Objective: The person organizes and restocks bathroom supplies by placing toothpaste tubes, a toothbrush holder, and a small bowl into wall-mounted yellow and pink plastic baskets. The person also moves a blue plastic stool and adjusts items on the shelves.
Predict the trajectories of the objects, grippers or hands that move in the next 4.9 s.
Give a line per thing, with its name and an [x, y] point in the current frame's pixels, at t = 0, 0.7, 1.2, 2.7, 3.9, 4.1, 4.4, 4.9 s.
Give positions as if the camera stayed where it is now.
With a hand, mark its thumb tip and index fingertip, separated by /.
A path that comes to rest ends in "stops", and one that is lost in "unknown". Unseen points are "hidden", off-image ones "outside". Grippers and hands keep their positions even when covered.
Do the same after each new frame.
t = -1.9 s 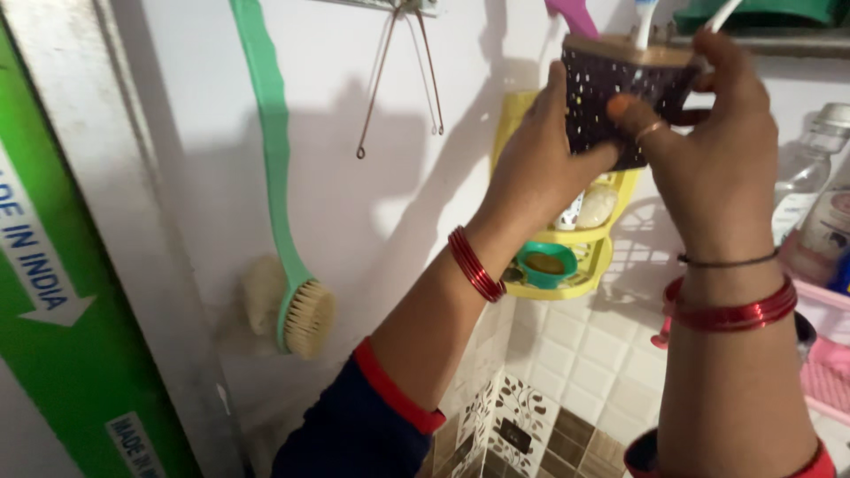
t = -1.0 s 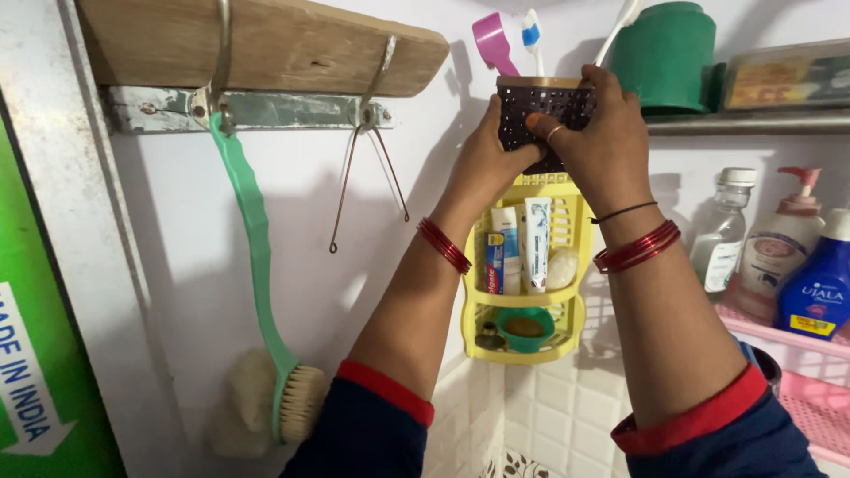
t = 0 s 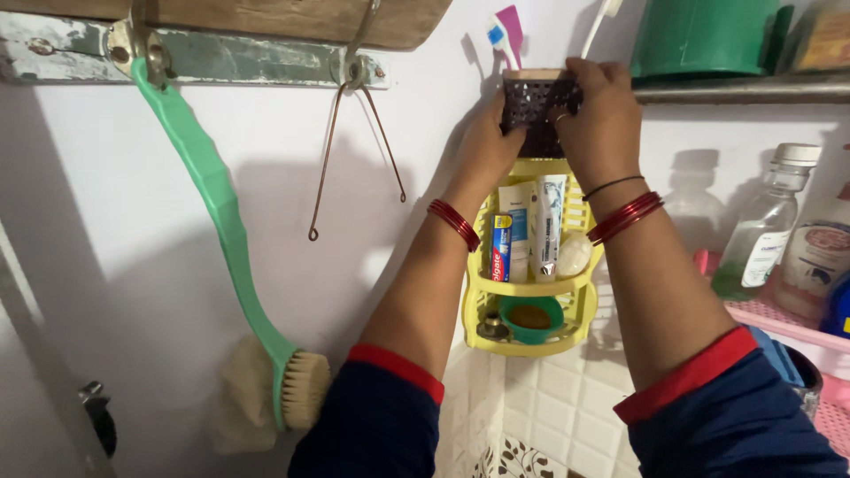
grey woven basket with blue items: [792, 376] [792, 376] [792, 376] [792, 376] [836, 412] [829, 408] [838, 405] [844, 407]
left hand: [524, 126]/[513, 86] [523, 135]/[506, 103] [524, 141]/[507, 106] [774, 283]/[742, 208] [796, 396]/[753, 342] [796, 408]/[749, 350] [808, 416]/[767, 346] [812, 423]/[772, 349]
right hand: [558, 118]/[572, 63] [575, 132]/[582, 97] [571, 150]/[572, 127] outside outside [836, 440]/outside [830, 450]/outside [843, 453]/outside

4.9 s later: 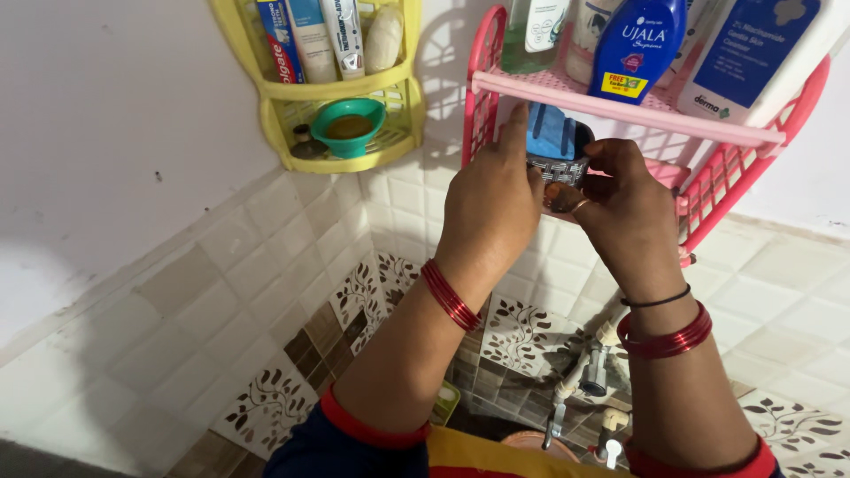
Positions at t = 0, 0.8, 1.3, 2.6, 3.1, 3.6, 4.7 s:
grey woven basket with blue items: [556, 155] [553, 159] [552, 157] [538, 159] [554, 156] [566, 160] [548, 163]
left hand: [533, 174]/[516, 107] [531, 182]/[510, 104] [532, 183]/[512, 104] [549, 193]/[522, 99] [553, 192]/[539, 96] [540, 202]/[540, 109] [537, 197]/[517, 121]
right hand: [553, 196]/[592, 156] [540, 204]/[585, 151] [543, 201]/[581, 156] [556, 207]/[609, 114] [564, 182]/[623, 103] [588, 181]/[617, 106] [582, 180]/[631, 125]

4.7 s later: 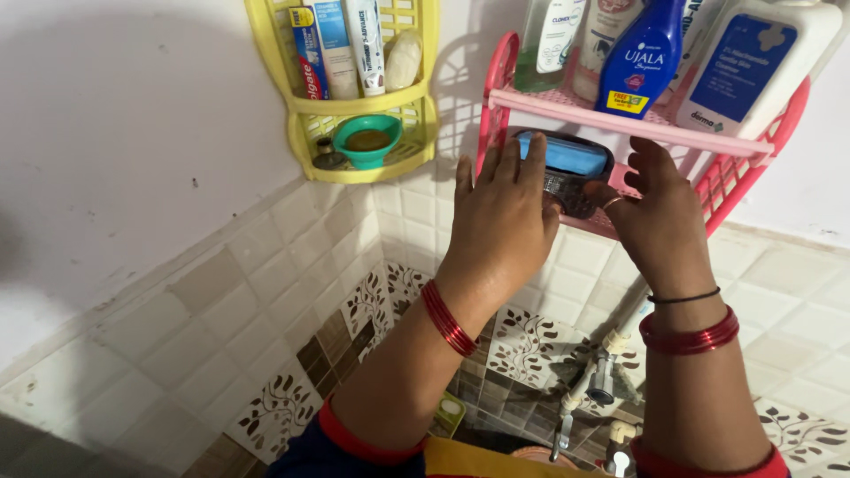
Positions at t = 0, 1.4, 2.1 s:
left hand: [550, 205]/[532, 134] [567, 215]/[548, 141] [558, 199]/[548, 124]
right hand: [592, 189]/[638, 139] [631, 415]/[592, 342] [614, 218]/[600, 156]

